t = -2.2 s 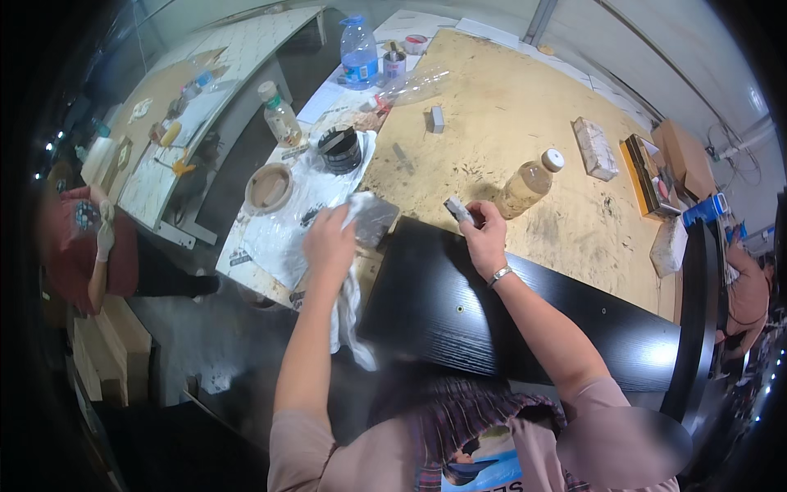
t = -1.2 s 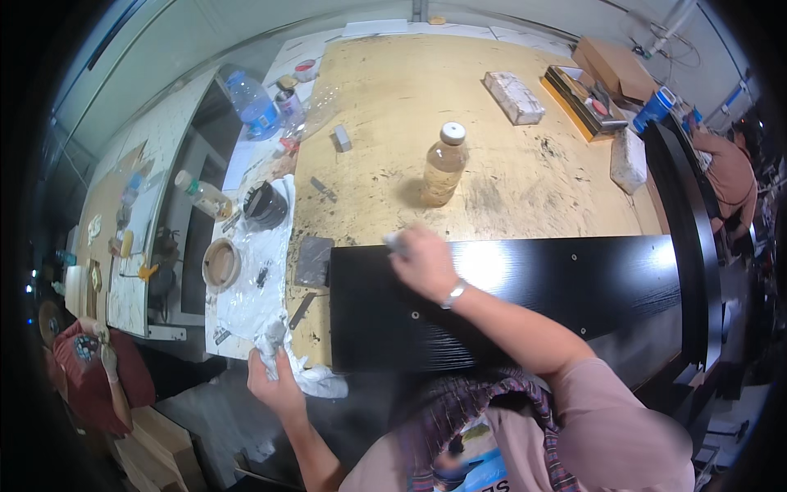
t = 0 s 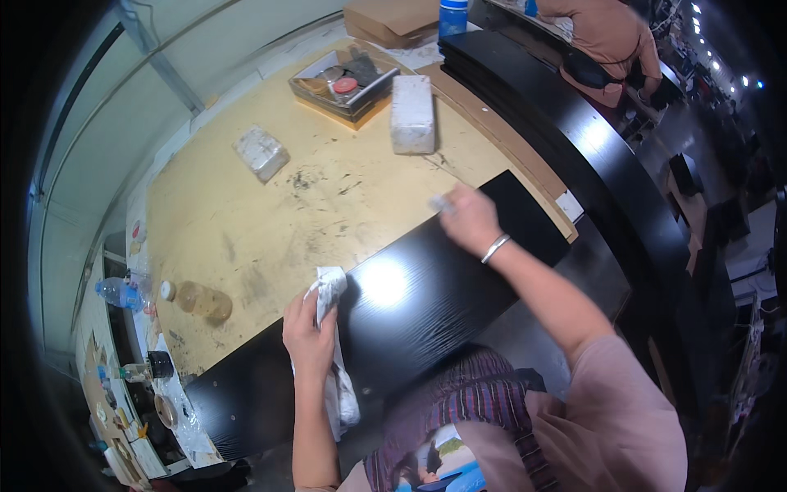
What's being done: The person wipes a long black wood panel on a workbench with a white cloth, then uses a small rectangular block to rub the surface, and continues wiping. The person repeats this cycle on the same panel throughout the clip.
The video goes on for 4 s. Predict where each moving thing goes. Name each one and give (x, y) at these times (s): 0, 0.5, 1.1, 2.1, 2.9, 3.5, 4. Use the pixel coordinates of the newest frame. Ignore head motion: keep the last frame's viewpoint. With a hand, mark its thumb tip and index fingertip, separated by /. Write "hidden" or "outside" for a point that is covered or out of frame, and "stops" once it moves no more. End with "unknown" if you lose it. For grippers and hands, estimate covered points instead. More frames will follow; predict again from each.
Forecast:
white cloth: (333, 338) (327, 326) (320, 320) (310, 319) (319, 326) (210, 395) (208, 413)
small gray sanding block: (441, 204) (527, 157) (519, 174) (567, 284) (535, 296) (448, 358) (290, 439)
left hand: (332, 313)/(319, 294) (336, 305)/(323, 288) (330, 307)/(318, 290) (320, 305)/(307, 289) (325, 300)/(313, 284) (205, 360)/(199, 351) (175, 378)/(172, 369)
right hand: (449, 210)/(452, 209) (520, 165)/(521, 164) (520, 183)/(515, 174) (567, 286)/(567, 272) (530, 306)/(532, 294) (448, 358)/(453, 345) (304, 440)/(297, 429)

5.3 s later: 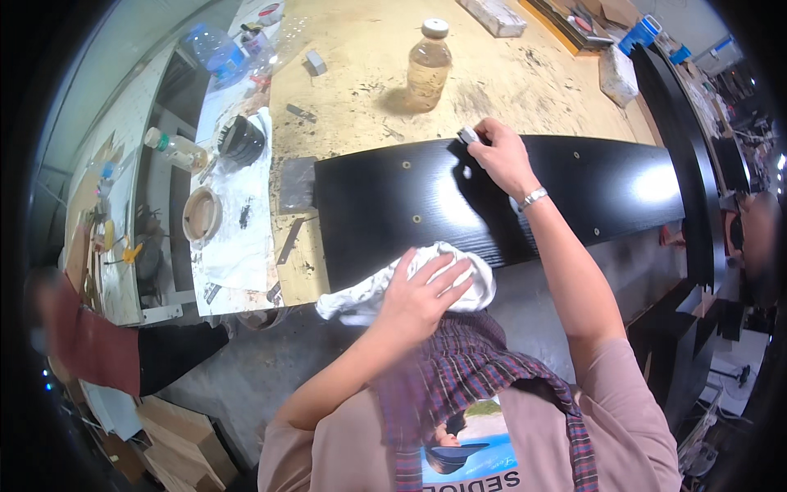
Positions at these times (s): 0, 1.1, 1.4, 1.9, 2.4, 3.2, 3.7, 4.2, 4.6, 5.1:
white cloth: (400, 285) (271, 297) (410, 262) (639, 256) (620, 217) (647, 170) (613, 144) (616, 153) (565, 145) (247, 253)
small gray sanding block: (471, 138) (257, 234) stops
long black wood panel: (510, 200) (510, 200) (510, 200) (510, 200) (510, 200) (510, 200) (510, 200) (523, 212) (506, 205) (512, 208)
left hand: (430, 294)/(457, 276) (252, 334)/(259, 286) (290, 164)/(308, 152) (383, 179)/(390, 173) (435, 189)/(437, 183) (644, 225)/(653, 186) (611, 160)/(621, 143) (610, 180)/(624, 162) (571, 174)/(582, 152) (254, 271)/(230, 267)
right hand: (469, 147)/(475, 140) (268, 296)/(259, 264) (394, 266)/(358, 242) (625, 254)/(633, 221) (616, 233)/(616, 206) (687, 203)/(690, 186) (617, 239)/(619, 218) (615, 242)/(613, 224) (605, 243)/(607, 214) (617, 247)/(614, 218)

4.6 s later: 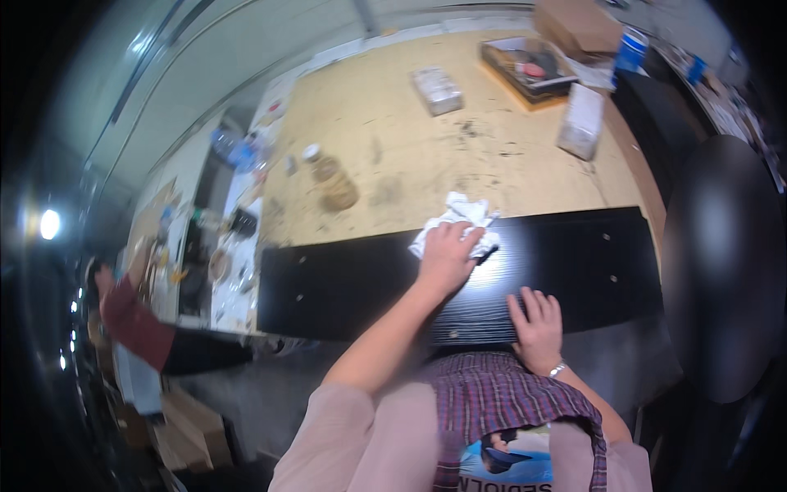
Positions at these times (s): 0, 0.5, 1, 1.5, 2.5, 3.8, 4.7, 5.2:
white cloth: (457, 226) (236, 299) (254, 325) (400, 365) (260, 300) (515, 261) (323, 270) (350, 295)
long black wood panel: (461, 280) (465, 284) (467, 252) (452, 265) (468, 296) (464, 289) stops
left hand: (469, 255)/(480, 231) (237, 310)/(226, 305) (252, 324)/(251, 319) (405, 354)/(410, 356) (269, 301)/(262, 296) (567, 319)/(584, 291) (347, 319)/(350, 302) (378, 288)/(360, 269)
right hand: (519, 328)/(512, 297) (535, 333)/(517, 302) (542, 257)/(549, 240) (529, 230)/(533, 229) (487, 237)/(510, 238) (641, 244)/(652, 246) (653, 245)/(659, 248) (657, 243)/(663, 245)

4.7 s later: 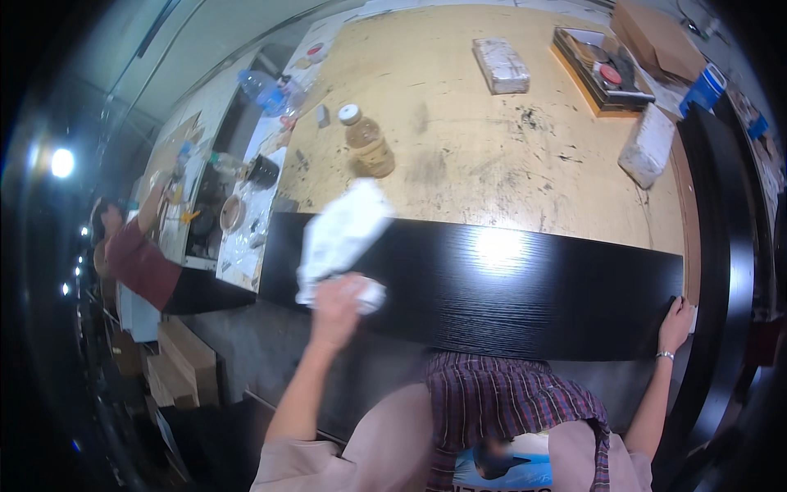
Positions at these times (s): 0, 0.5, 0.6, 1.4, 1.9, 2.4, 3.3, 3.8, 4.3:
white cloth: (342, 246) (366, 277) (455, 315) (346, 296) (273, 336) (301, 351) (302, 333) (250, 337) (172, 303)
small gray sanding block: (256, 240) (256, 240) (256, 240) (256, 240) (261, 240) (265, 240) (268, 304) (289, 200) (297, 205)
left hand: (359, 302)/(366, 286) (398, 275)/(382, 249) (486, 328)/(492, 295) (411, 323)/(409, 295) (261, 331)/(261, 328) (302, 354)/(305, 354) (299, 336)/(300, 333) (254, 345)/(250, 343) (191, 329)/(187, 326)
right hand: (678, 296)/(681, 298) (681, 294)/(685, 296) (681, 293)/(685, 295) (616, 262)/(626, 240) (343, 225)/(334, 211) (271, 238)/(268, 233) (281, 293)/(272, 287) (292, 201)/(292, 192) (303, 208)/(300, 199)

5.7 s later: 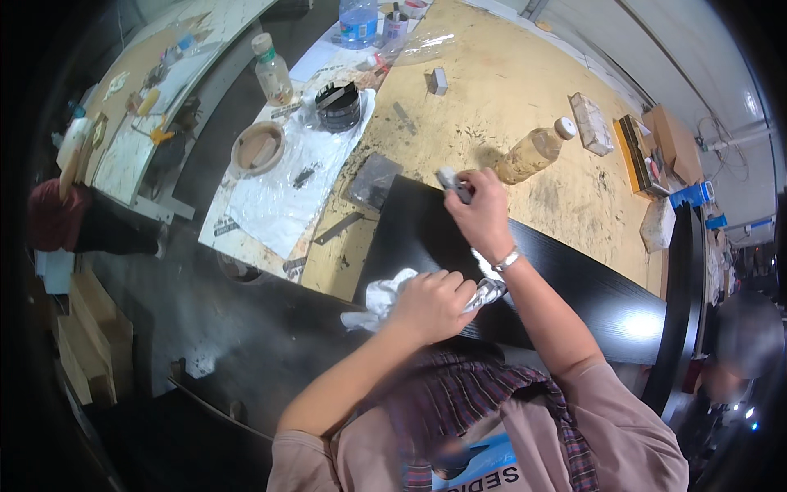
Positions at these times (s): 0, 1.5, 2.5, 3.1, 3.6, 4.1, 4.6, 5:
white cloth: (406, 299) (422, 293) (530, 319) (574, 319) (565, 312) (334, 196) (435, 227) (511, 253)
small gray sanding block: (454, 184) (468, 206) (641, 281) (666, 295) (665, 301) (659, 309) stops
left hand: (474, 304)/(462, 296) (459, 303)/(454, 289) (534, 313)/(529, 308) (578, 314)/(577, 308) (567, 310)/(564, 304) (357, 196)/(326, 192) (365, 181)/(337, 176) (378, 175)/(352, 169)
right hand: (445, 191)/(455, 178) (472, 219)/(478, 217) (637, 286)/(638, 289) (663, 298)/(663, 297) (664, 303)/(665, 303) (658, 310)/(659, 311) stops

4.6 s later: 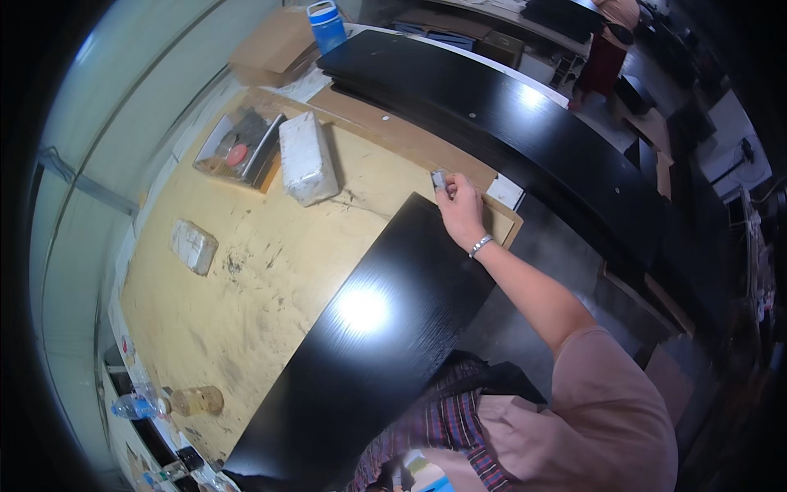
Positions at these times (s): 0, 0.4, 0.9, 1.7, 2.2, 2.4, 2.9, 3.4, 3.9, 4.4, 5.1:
white cloth: (249, 466) (264, 442) (294, 399) (331, 395) (333, 392) (333, 392) (331, 395) (236, 441) (231, 448) (234, 453) outside
small gray sanding block: (440, 182) (443, 182) (427, 187) (534, 255) (480, 326) (509, 269) (455, 345) (425, 394) outside outside outside
left hand: (229, 467)/(227, 475) (225, 461)/(223, 468) (290, 399)/(284, 393) (361, 369)/(351, 366) (356, 366)/(345, 361) (357, 365)/(346, 360) (361, 362)/(352, 359) (231, 435)/(226, 431) (230, 444)/(224, 444) (235, 447)/(227, 445) outside
right hand: (440, 190)/(445, 186) (442, 186)/(444, 186) (435, 187)/(423, 183) (534, 252)/(524, 247) (485, 326)/(479, 313) (505, 282)/(504, 267) (461, 352)/(453, 336) (426, 397)/(421, 382) outside outside outside

